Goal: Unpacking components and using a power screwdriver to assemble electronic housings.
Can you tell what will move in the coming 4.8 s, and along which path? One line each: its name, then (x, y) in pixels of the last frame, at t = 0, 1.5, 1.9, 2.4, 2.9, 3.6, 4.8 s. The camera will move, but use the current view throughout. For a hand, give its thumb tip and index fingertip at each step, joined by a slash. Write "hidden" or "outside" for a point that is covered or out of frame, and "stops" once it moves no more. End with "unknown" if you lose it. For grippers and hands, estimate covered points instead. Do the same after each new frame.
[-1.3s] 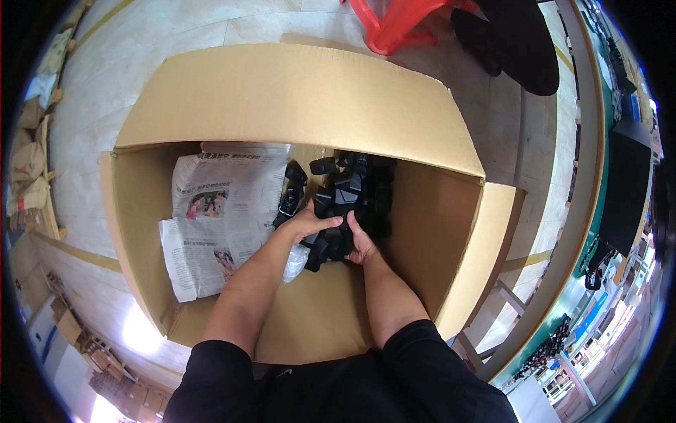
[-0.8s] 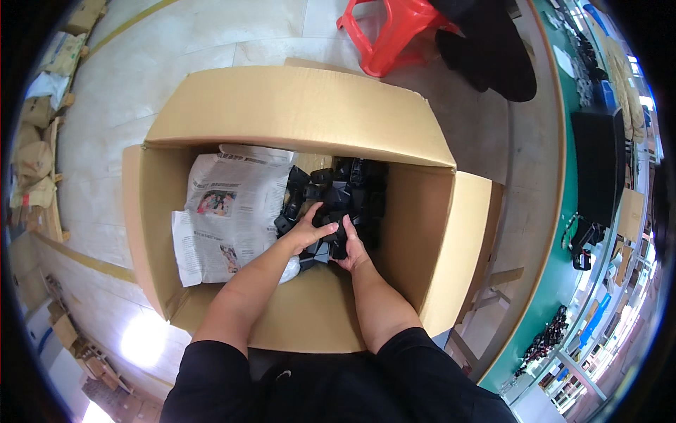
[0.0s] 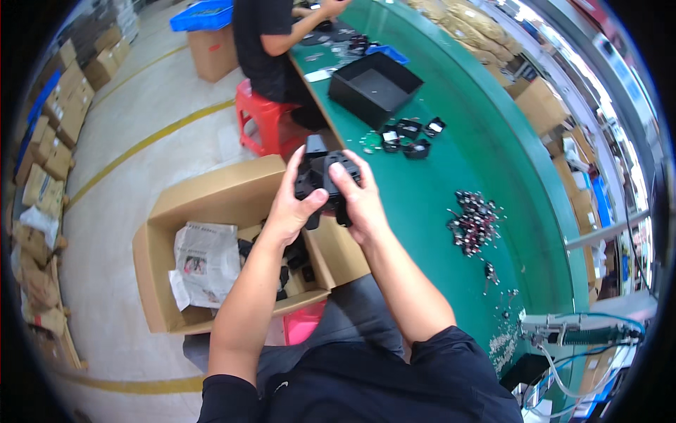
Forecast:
bunch of black plastic housings: (325, 182) (429, 191) stops
large open cardboard box: (241, 252) (240, 249) (231, 227) (225, 223) (243, 248) (302, 233) (309, 239)
left hand: (325, 193)/(302, 148) (246, 298)/(244, 298) (230, 261)/(226, 256) (232, 262)/(230, 256) (260, 297)/(256, 291) (290, 307)/(302, 291) (377, 314)/(382, 314)
right hand: (332, 168)/(341, 156) (433, 190)/(433, 184) (429, 191)/(429, 187) (427, 194)/(427, 190) (416, 242)/(420, 238) (407, 376)/(412, 368) (386, 384)/(381, 383)

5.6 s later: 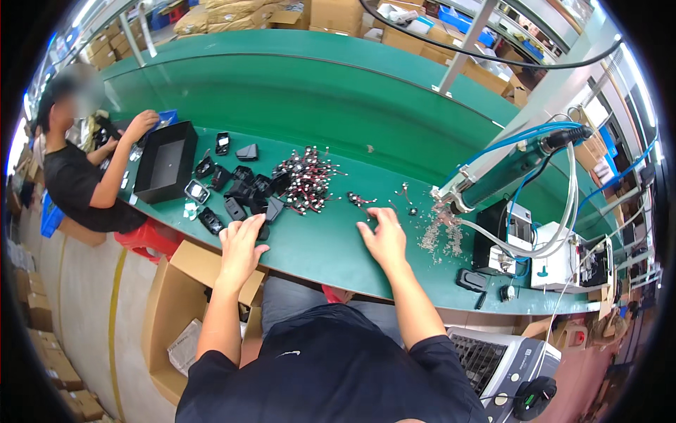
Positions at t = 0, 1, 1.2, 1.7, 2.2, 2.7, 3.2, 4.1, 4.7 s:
grey and white air cooler: (499, 372) (499, 372) (485, 385) (482, 386) (479, 389) (489, 384) (489, 384) (492, 382) (501, 365)
black plastic housing: (260, 232) (327, 262) (332, 257) (331, 258) (335, 261) stops
left hand: (264, 251)/(264, 218) (329, 273)/(334, 255) (339, 268)/(342, 251) (336, 269)/(342, 254) (339, 271)/(344, 257) stops
right hand: (364, 226)/(373, 215) outside outside outside outside (503, 385)/(500, 383) (435, 352)/(432, 349) (449, 367)/(447, 363) (452, 351)/(447, 348)

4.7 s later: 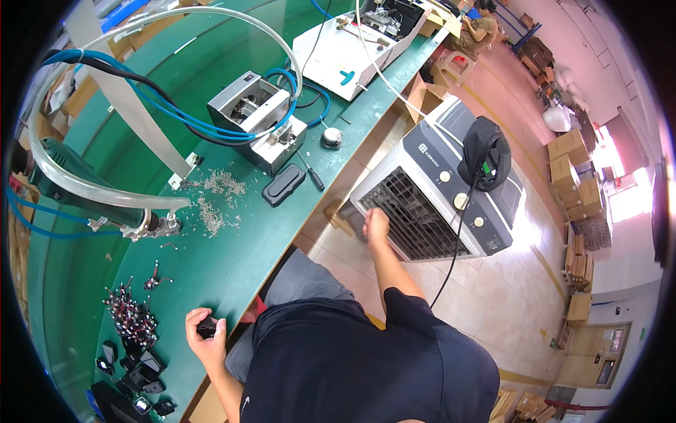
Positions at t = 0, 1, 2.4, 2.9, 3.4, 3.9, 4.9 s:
black plastic housing: (207, 327) (211, 343) (175, 334) (158, 295) (187, 307) (193, 311) (199, 303)
small component with red wires: (153, 281) (153, 281) (160, 274) (160, 277) (184, 312) (189, 317) (197, 309)
left hand: (221, 321)/(205, 315) (225, 356)/(193, 333) (187, 335)/(159, 319) (168, 298)/(144, 286) (210, 309)/(166, 294) (214, 318)/(174, 298) (222, 305)/(184, 294)

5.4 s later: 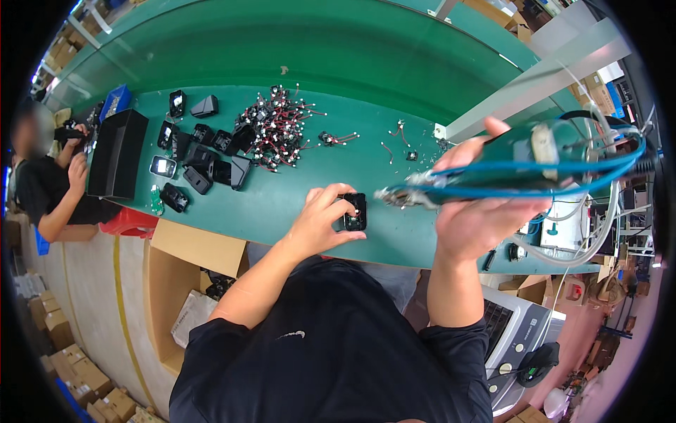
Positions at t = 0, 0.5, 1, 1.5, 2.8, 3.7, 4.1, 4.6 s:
black plastic housing: (353, 211) (351, 211) (351, 209) (352, 208) (351, 215) (287, 56) stops
green power screwdriver: (512, 164) (477, 197) (482, 198) (480, 200) (455, 151) (546, 121) stops
left hand: (359, 237)/(351, 213) (359, 239)/(351, 217) (359, 237)/(349, 218) (359, 235)/(349, 217) (358, 236)/(357, 186) (284, 81)/(285, 53) (253, 211)/(231, 170) (251, 200)/(246, 156)
right hand: (558, 211)/(491, 116) (505, 252)/(421, 158) (508, 270)/(435, 161) (512, 248)/(425, 169) (499, 208)/(409, 133) (350, 177)/(358, 165) (339, 155)/(360, 142) (332, 148)/(342, 134)

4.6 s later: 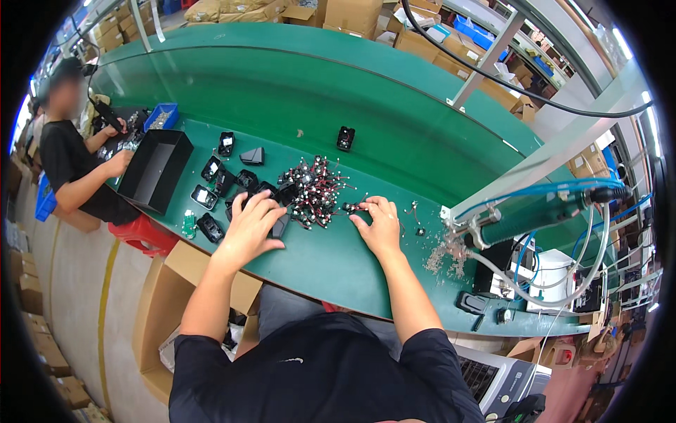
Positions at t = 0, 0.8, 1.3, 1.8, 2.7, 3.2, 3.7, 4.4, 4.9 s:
black plastic housing: (279, 224) (350, 250) (366, 281) (368, 279) (373, 272) stops
green power screwdriver: (533, 211) (533, 211) (533, 211) (533, 211) (533, 211) (496, 258) (475, 264) (467, 264) (506, 261)
small component with red wires: (352, 208) (386, 266) (376, 279) (377, 277) (378, 273) (374, 275) hidden hidden hidden
left hand: (280, 250)/(285, 212) (360, 273)/(355, 230) (359, 301)/(372, 264) (359, 301)/(375, 264) (369, 296)/(372, 269) (371, 297)/(363, 279) (370, 297)/(364, 280) (371, 296)/(364, 280) (371, 296)/(367, 269)
right hand: (355, 218)/(364, 207) (380, 270)/(383, 267) (370, 296)/(374, 291) (369, 293)/(372, 290) (535, 209)/(553, 197) (509, 289)/(478, 221) (487, 298)/(443, 231) (475, 298)/(436, 236) (514, 306)/(468, 225)

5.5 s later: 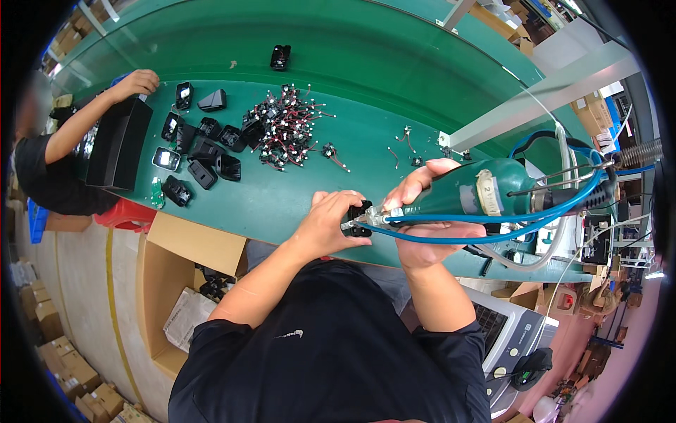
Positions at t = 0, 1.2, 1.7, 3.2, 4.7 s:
black plastic housing: (358, 219) (344, 72) (323, 63) stops
black plastic housing: (228, 167) (228, 167) (207, 166) (300, 213) (369, 214)
green power screwdriver: (475, 191) (532, 180) (564, 143) (564, 143) (555, 165)
small component with red wires: (330, 151) (330, 151) hidden (323, 178) (373, 224)
left hand: (366, 243)/(360, 205) (340, 91)/(347, 58) (215, 163)/(209, 143) (297, 223)/(303, 189) (373, 238)/(373, 193)
right hand: (491, 238)/(428, 155) (488, 190)/(537, 180) (336, 165)/(328, 152) (342, 168)/(344, 166) (554, 174)/(559, 149)

